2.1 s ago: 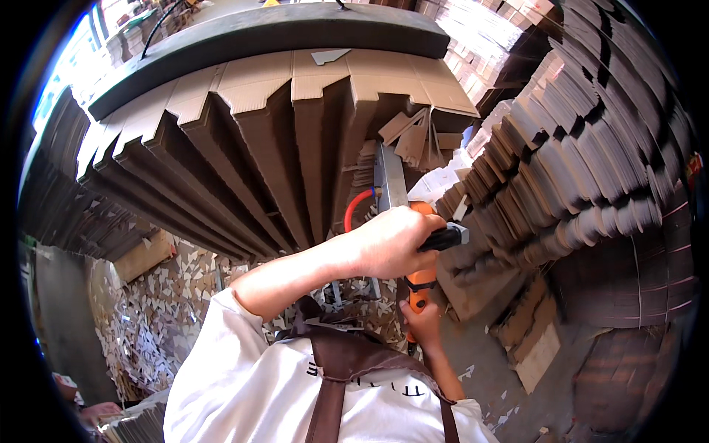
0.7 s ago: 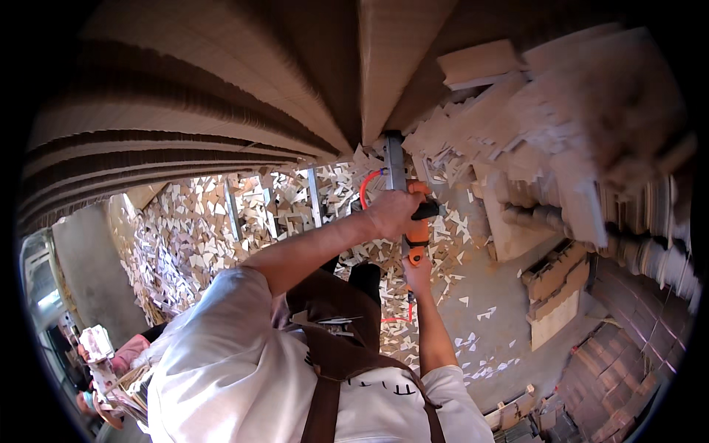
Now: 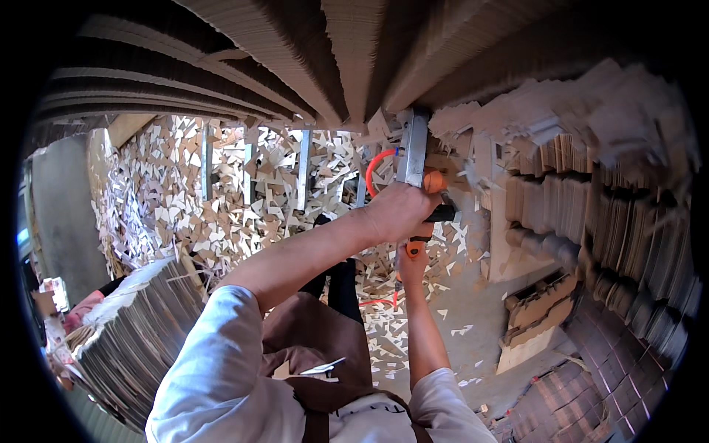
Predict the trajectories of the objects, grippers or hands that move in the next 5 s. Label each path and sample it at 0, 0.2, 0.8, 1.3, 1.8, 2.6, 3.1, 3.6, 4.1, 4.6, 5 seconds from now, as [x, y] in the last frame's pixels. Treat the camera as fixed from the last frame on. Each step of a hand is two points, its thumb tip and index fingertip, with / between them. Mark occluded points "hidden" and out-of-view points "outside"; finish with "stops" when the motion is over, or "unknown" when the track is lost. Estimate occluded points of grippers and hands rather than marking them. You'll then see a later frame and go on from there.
orange pneumatic cardboard stripping tool: [423, 188] [424, 192] [414, 184] [410, 189] [405, 187] [400, 184] [388, 257] [496, 352] hidden hidden hidden
left hand: [431, 233]/[434, 209] [426, 236]/[431, 210] [412, 216]/[414, 200] [408, 199]/[412, 188] [404, 202]/[400, 191] [401, 184]/[399, 178] [393, 254]/[387, 244] outside unknown
right hand: [401, 248]/[407, 249] [395, 248]/[402, 249] [391, 236]/[396, 237] [392, 232]/[395, 235] [390, 232]/[393, 234] [388, 228]/[391, 230] [393, 314]/[399, 312] [457, 390]/[471, 373] [590, 408]/[596, 398] [573, 417]/[578, 406] [573, 418]/[576, 409]

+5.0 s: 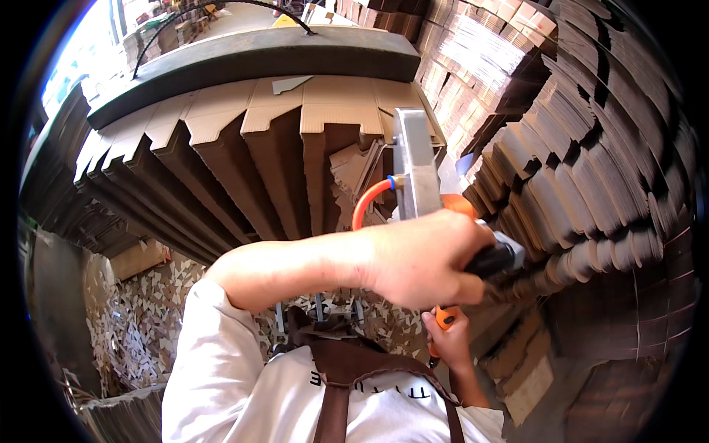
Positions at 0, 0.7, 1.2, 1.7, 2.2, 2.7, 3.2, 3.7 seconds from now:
orange pneumatic cardboard stripping tool: [445, 213] [452, 215] [434, 225] [434, 235] [428, 228] [427, 242] [417, 243] [417, 248]
left hand: [475, 288]/[475, 275] [480, 285]/[473, 268] [477, 284]/[467, 275] [475, 275]/[466, 271] [470, 264]/[461, 263] [457, 251]/[450, 257] [448, 258]/[445, 262] [447, 259]/[443, 241]
right hand: [425, 316]/[432, 316] [422, 319]/[428, 322] [418, 324]/[425, 327] [419, 326]/[426, 328] [417, 325]/[423, 328] [410, 329]/[417, 334] [406, 325]/[413, 329] [407, 331]/[414, 334]

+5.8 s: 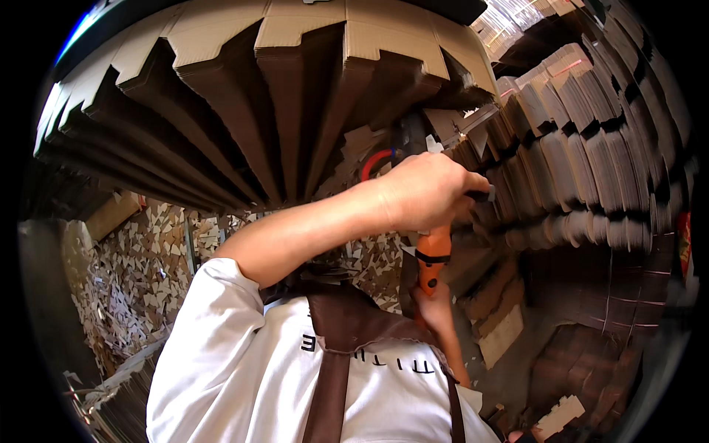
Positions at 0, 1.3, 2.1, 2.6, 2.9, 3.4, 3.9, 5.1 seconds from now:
orange pneumatic cardboard stripping tool: [430, 202] [402, 207] [392, 205] [383, 208] [389, 200] [390, 205] [384, 201] [354, 206]
left hand: [465, 206]/[481, 186] [416, 204]/[424, 186] [388, 206]/[387, 187] [374, 209]/[376, 194] [384, 202]/[383, 189] [398, 208]/[388, 195] [388, 205]/[379, 192] [344, 209]/[344, 204]
right hand: [410, 288]/[414, 289] [392, 281]/[393, 279] [381, 279]/[386, 272] [374, 274]/[379, 269] [388, 272]/[391, 268] [396, 271]/[399, 268] [387, 270]/[391, 269] [359, 259]/[362, 257]

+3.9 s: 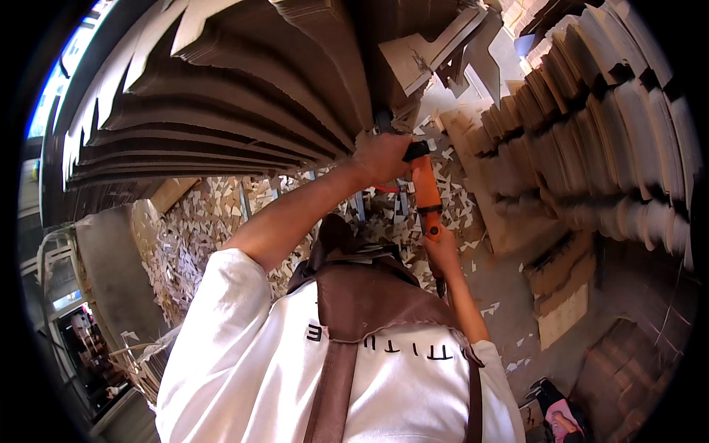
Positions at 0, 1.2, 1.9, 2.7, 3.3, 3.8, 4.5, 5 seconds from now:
orange pneumatic cardboard stripping tool: [417, 162] [397, 164] [393, 168] [392, 169] [391, 169] [388, 169] [390, 181] [383, 261]
left hand: [414, 169]/[405, 153] [382, 168]/[383, 163] [377, 163]/[372, 162] [375, 166]/[368, 165] [373, 169]/[371, 165] [369, 166]/[367, 160] [380, 178]/[376, 174] [379, 267]/[374, 264]
right hand: [424, 241]/[429, 240] [403, 222]/[409, 220] [399, 218]/[405, 217] [396, 217]/[402, 215] [395, 217]/[399, 216] [398, 213]/[402, 212] [392, 225]/[395, 226] [404, 313]/[406, 305]

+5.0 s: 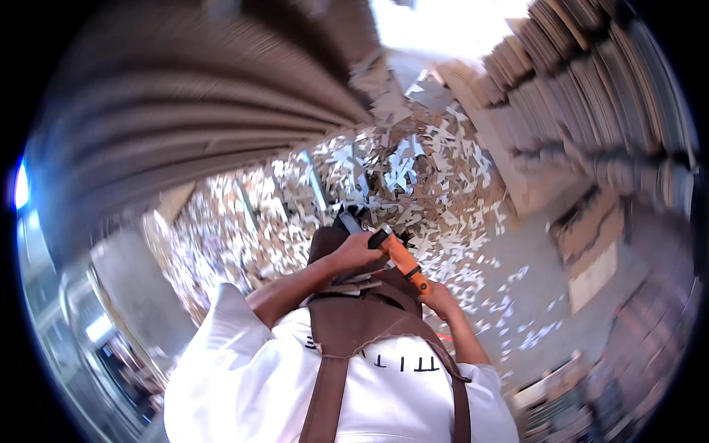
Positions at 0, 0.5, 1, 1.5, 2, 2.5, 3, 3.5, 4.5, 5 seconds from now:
orange pneumatic cardboard stripping tool: [390, 244] [372, 253] [336, 271] [267, 288] [245, 292] [221, 297] [177, 330] [150, 286] [119, 130] [137, 56]
long red air hose: [431, 258] [431, 258] [431, 258] [431, 258] [431, 258] [414, 271] [397, 282] [325, 295] [203, 227] [173, 176]
left hand: [384, 254]/[379, 250] [368, 281]/[359, 273] [327, 298]/[319, 284] [254, 310]/[249, 300] [229, 325]/[230, 321] [199, 349]/[199, 342] [181, 338]/[183, 333] [153, 296]/[156, 292] [116, 136]/[121, 133] [131, 54]/[133, 54]
right hand: [420, 298]/[423, 288] [444, 271]/[443, 262] [394, 264]/[390, 258] [318, 272]/[316, 266] [293, 256]/[293, 252] [313, 273]/[316, 271] [352, 315]/[353, 319] [262, 275]/[265, 279] [187, 154]/[190, 158] [184, 186]/[184, 187]

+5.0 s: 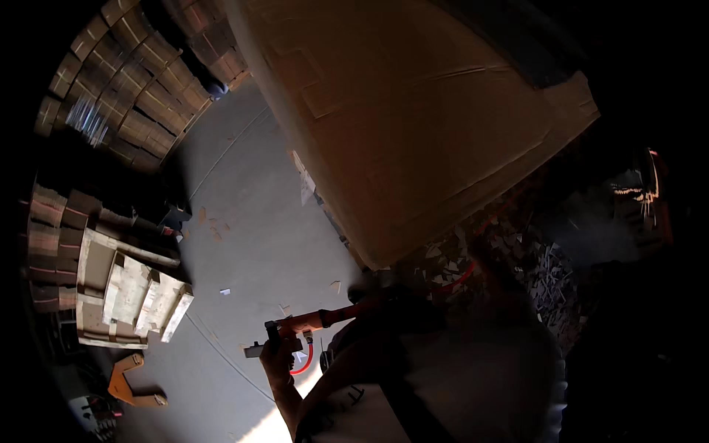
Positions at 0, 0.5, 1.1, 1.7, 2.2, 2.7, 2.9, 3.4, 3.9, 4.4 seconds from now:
orange pneumatic cardboard stripping tool: [292, 327] [238, 307] [225, 331] [266, 303] [302, 303] [314, 338] [299, 325] [316, 311] [316, 321] [288, 263]
long red air hose: [459, 280] [397, 285] [337, 354] [251, 304] stops
left hand: [287, 341]/[286, 343] [233, 316]/[231, 316] [222, 339]/[223, 333] [232, 340]/[236, 334] [198, 357]/[210, 346] [158, 322]/[165, 316] [153, 305]/[172, 310] [152, 318]/[194, 325] [159, 337]/[199, 348] [139, 287]/[149, 266]
right hand: [464, 244]/[465, 248] [374, 304]/[385, 300] [284, 379]/[298, 372] [278, 367]/[293, 361] [278, 327]/[295, 329] [274, 316]/[288, 323] [266, 310]/[275, 314] [261, 305]/[263, 316] [263, 314]/[266, 325] [258, 286]/[269, 296]

